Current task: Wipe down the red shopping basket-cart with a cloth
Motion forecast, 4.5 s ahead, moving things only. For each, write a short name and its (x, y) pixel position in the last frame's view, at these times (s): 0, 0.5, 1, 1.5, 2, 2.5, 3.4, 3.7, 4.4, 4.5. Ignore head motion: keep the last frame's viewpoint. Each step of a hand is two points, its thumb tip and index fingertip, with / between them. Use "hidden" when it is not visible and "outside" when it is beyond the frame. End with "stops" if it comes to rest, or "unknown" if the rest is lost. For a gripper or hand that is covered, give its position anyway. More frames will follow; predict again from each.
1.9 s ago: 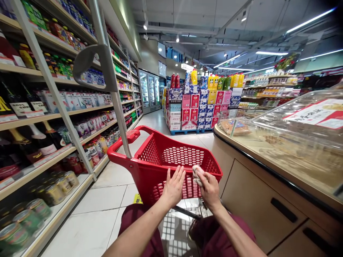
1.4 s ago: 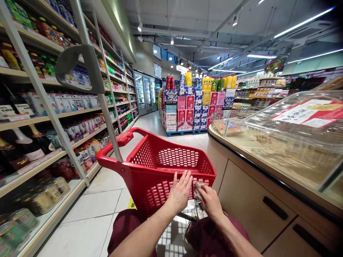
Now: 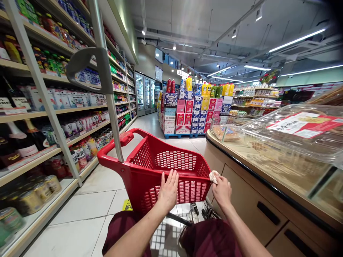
crumpled white cloth: (214, 176) (195, 176) (194, 174) (200, 175) (173, 175) (179, 176) (154, 174) (142, 171) (128, 172) (152, 174)
left hand: (175, 190)/(178, 174) (175, 192)/(178, 175) (172, 192)/(175, 175) (167, 191)/(170, 174) (158, 188)/(162, 173) (147, 188)/(151, 170) (129, 188)/(135, 169) (108, 179)/(111, 161) (107, 183)/(110, 162) (108, 182)/(110, 162)
right hand: (208, 181)/(204, 172) (202, 181)/(196, 170) (201, 181)/(193, 170) (200, 181)/(192, 169) (187, 180)/(178, 169) (182, 181)/(174, 170) (159, 180)/(151, 167) (142, 176)/(137, 164) (135, 177)/(129, 165) (149, 178)/(144, 165)

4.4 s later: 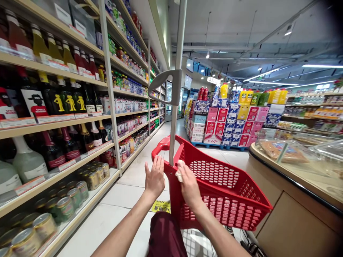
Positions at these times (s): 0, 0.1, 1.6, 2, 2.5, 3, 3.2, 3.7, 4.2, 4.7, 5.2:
red shopping basket-cart: (209, 188) (209, 188) (209, 188) (209, 188) (209, 188) (209, 188) (209, 188) (215, 182) (213, 173) (219, 159) (222, 159)
crumpled white cloth: (180, 171) (200, 178) (266, 196) (255, 194) (194, 178) (169, 158) (172, 140) (181, 162) (199, 168) (218, 158) (246, 154)
left hand: (161, 176)/(164, 159) (162, 176)/(164, 159) (217, 199)/(220, 183) (204, 192)/(206, 177) (175, 183)/(180, 166) (160, 172)/(163, 156) (160, 172)/(163, 155) (168, 164)/(168, 154) (175, 160)/(173, 153) (212, 163)/(212, 162) (223, 154)/(220, 149)
right hand: (185, 177)/(181, 165) (196, 181)/(192, 168) (261, 202)/(254, 187) (252, 199)/(244, 185) (201, 181)/(195, 170) (173, 161)/(163, 156) (174, 160)/(166, 154) (179, 180)/(174, 171) (207, 173)/(201, 162) (221, 161)/(215, 156) (249, 159)/(242, 155)

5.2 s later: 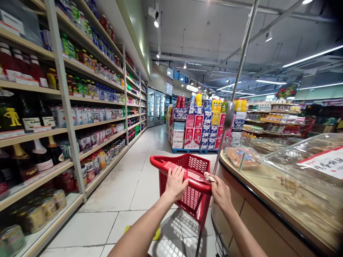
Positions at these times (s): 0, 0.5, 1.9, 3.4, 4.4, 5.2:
crumpled white cloth: (208, 177) (208, 175) (181, 171) (179, 162) hidden (188, 163)
left hand: (187, 179)/(185, 171) (182, 178)/(183, 168) (178, 170)/(181, 167) (179, 161)/(177, 161) unknown
right hand: (211, 183)/(206, 177) (207, 180)/(201, 168) (202, 176)/(202, 166) (192, 194)/(190, 186) (207, 175)/(206, 171) (205, 174)/(203, 167)

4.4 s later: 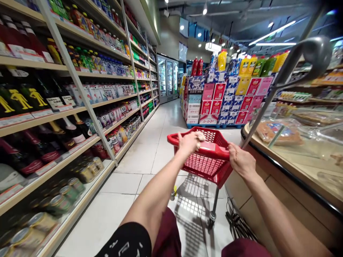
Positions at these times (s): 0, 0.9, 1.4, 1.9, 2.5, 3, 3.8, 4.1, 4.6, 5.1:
red shopping basket-cart: (204, 153) (204, 153) (206, 151) (209, 156) (208, 151) (205, 152) (207, 152) (205, 152) (205, 148) (206, 147)
crumpled white cloth: hidden (204, 135) (205, 138) (206, 141) (222, 151) (220, 151) (224, 152) (246, 154) (233, 149) (220, 147)
right hand: (227, 147)/(225, 144) (224, 147)/(222, 139) (227, 149)/(225, 141) (205, 142)/(206, 132) (224, 149)/(223, 146) (221, 151)/(221, 147) (227, 151)/(226, 144) (241, 152)/(239, 145) (237, 151)/(236, 144) (227, 151)/(224, 142)

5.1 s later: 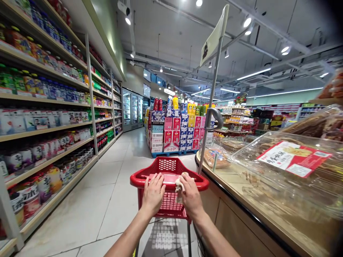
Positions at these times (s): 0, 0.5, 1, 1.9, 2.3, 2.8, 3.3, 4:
red shopping basket-cart: (168, 187) (168, 189) (168, 190) (165, 192) (163, 191) (162, 190) (164, 194) (167, 194)
crumpled white cloth: (180, 186) (184, 186) (195, 185) (175, 186) (159, 176) (163, 174) (178, 184) (176, 182)
left hand: (164, 185)/(166, 177) (164, 187)/(165, 178) (163, 186)/(164, 177) (164, 188)/(164, 176) (163, 178)/(166, 174) (164, 176)/(168, 174) (170, 183)/(174, 180) (170, 182)/(173, 180)
right hand: (187, 188)/(183, 179) (186, 189)/(184, 179) (193, 184)/(192, 176) (182, 185)/(179, 177) (188, 181)/(189, 170) (188, 182)/(187, 172) (191, 183)/(192, 173) (188, 180)/(188, 172)

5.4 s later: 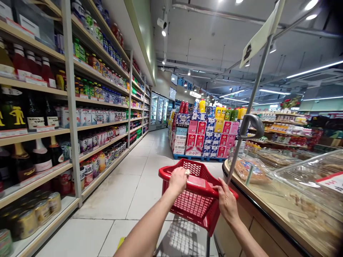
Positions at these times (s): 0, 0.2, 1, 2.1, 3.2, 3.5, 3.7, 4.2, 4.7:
red shopping basket-cart: (194, 191) (194, 192) (195, 192) (194, 192) (195, 186) (194, 189) (197, 189) (190, 188) (176, 190)
crumpled white cloth: (187, 173) (187, 174) (189, 178) hidden (193, 186) (224, 189) (198, 187) (204, 191) (214, 197)
right hand: (219, 188)/(215, 180) (220, 187)/(217, 179) (222, 187)/(219, 178) (222, 188)/(220, 179) (203, 190)/(199, 181) (222, 190)/(219, 182) (209, 190)/(204, 181) (214, 194)/(207, 185) (220, 201)/(214, 192)

